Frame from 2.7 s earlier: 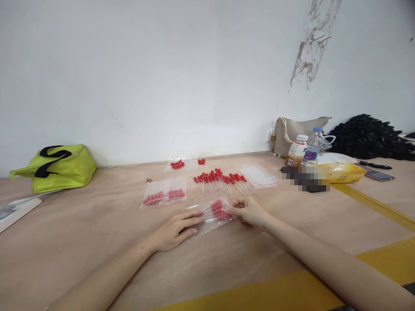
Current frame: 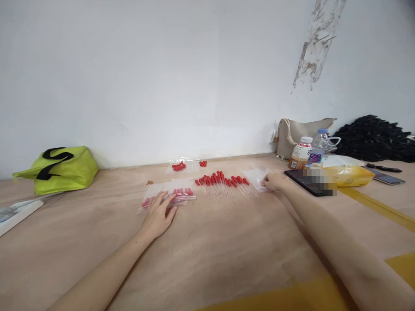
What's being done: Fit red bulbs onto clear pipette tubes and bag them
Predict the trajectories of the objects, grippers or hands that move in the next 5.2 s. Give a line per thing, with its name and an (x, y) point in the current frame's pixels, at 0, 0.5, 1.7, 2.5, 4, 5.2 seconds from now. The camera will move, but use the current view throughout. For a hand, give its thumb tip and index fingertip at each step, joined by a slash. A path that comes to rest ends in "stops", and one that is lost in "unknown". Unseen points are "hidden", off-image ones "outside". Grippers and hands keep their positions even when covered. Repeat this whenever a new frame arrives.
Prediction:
clear zip bag: (257, 179) (209, 193) (208, 228) (208, 227) (204, 225) (215, 223)
clear pipette with red bulb: hidden hidden (247, 189) (237, 201) (215, 219) (214, 224)
left hand: (175, 206)/(176, 196) (169, 204)/(171, 188) (198, 242)/(209, 228) (199, 240)/(210, 226) (200, 238)/(209, 216) (195, 236)/(204, 227)
right hand: (263, 183)/(265, 184) (222, 215)/(223, 215) (246, 187)/(249, 187) (238, 196)/(241, 187) (226, 220)/(223, 217) (239, 183)/(241, 182)

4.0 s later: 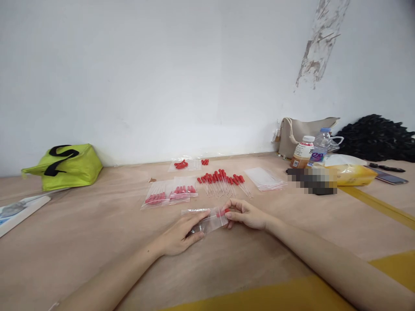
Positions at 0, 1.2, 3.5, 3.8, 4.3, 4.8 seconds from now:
clear zip bag: (206, 221) (217, 220) stops
clear pipette with red bulb: hidden (246, 181) (218, 222) (218, 222) hidden hidden
clear pipette with red bulb: hidden hidden (247, 178) (244, 193) (239, 201) (220, 215)
left hand: (203, 234)/(211, 213) (198, 232)/(207, 223) (197, 231)/(207, 221) (198, 230)/(207, 221) (197, 230)/(206, 216) (198, 230)/(206, 213)
right hand: (228, 216)/(225, 214) (241, 182)/(243, 180) (243, 176)/(244, 169) (243, 188)/(251, 181) (240, 193)/(246, 191) (230, 210)/(229, 211)

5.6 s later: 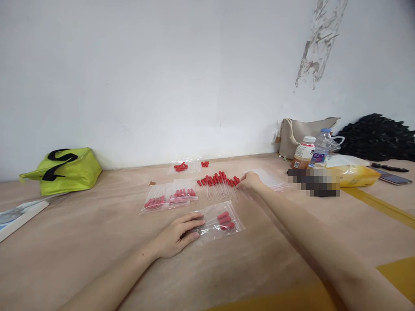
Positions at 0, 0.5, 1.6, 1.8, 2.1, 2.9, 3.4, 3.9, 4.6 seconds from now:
clear pipette with red bulb: (244, 184) (243, 190) (222, 213) (218, 215) (215, 217) (215, 217) (215, 217) hidden hidden
clear pipette with red bulb: hidden hidden hidden hidden hidden (247, 194) (229, 205) (216, 213) hidden
right hand: (238, 188)/(241, 185) (241, 186)/(245, 176) (231, 208)/(234, 204) (227, 209)/(229, 209) (238, 196)/(237, 196) (245, 191)/(253, 180) (236, 198)/(238, 197) (225, 205)/(225, 205) (231, 199)/(231, 201)

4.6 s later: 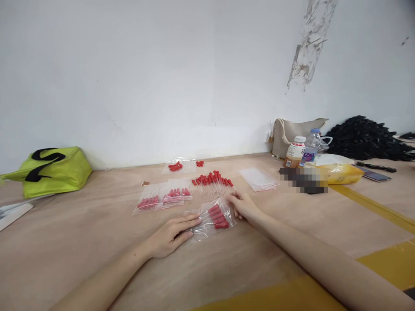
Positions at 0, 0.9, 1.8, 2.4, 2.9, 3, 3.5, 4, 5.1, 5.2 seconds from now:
clear zip bag: (209, 219) (209, 199) (154, 196) (150, 197) stops
clear zip bag: (257, 179) (257, 179) (254, 179) (207, 209) (205, 218) (205, 219) (210, 216) (211, 219) stops
clear pipette with red bulb: hidden hidden hidden hidden hidden hidden (241, 192) (236, 196) (217, 219) (217, 218)
left hand: (192, 233)/(204, 221) (185, 213)/(191, 199) (154, 198)/(149, 187) (171, 199)/(174, 187) (201, 246)/(212, 229) (200, 241)/(209, 225) (194, 236)/(204, 227) (193, 235)/(204, 222) (193, 236)/(208, 231) (193, 237)/(207, 231)
right hand: (225, 197)/(225, 200) (224, 200)/(218, 196) (260, 185)/(258, 186) (219, 233)/(210, 232) (232, 191)/(231, 190) (233, 187)/(235, 181) (242, 186)/(245, 173) (238, 191)/(243, 185) (226, 215)/(225, 216) (225, 215)/(228, 214)

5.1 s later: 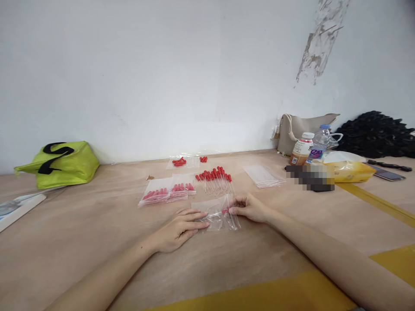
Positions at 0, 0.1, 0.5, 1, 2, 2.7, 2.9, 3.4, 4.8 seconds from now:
clear pipette with red bulb: hidden hidden hidden hidden (232, 182) (241, 193) (242, 199) (228, 210) (218, 216)
left hand: (197, 229)/(211, 225) (197, 230)/(211, 225) (198, 230)/(212, 223) (196, 229)/(205, 211) (197, 231)/(209, 221) stops
right hand: (230, 211)/(228, 211) (229, 210)/(231, 210) (229, 214)/(225, 213) (231, 212)/(232, 208) (231, 180)/(232, 178) (242, 189)/(248, 181) (241, 194)/(247, 185) (237, 210)/(237, 207) unknown

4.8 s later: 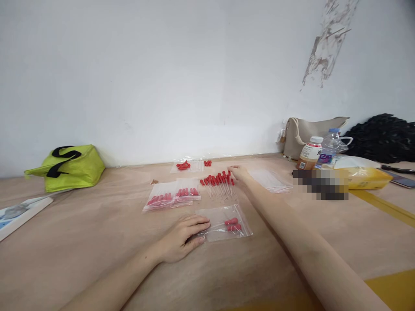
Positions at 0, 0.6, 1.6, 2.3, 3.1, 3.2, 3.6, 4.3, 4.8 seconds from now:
clear pipette with red bulb: hidden (252, 202) (228, 219) (223, 220) (223, 220) (223, 220) (223, 220) hidden hidden
clear pipette with red bulb: hidden hidden hidden hidden (234, 181) (239, 179) (255, 198) (232, 215) (221, 216)

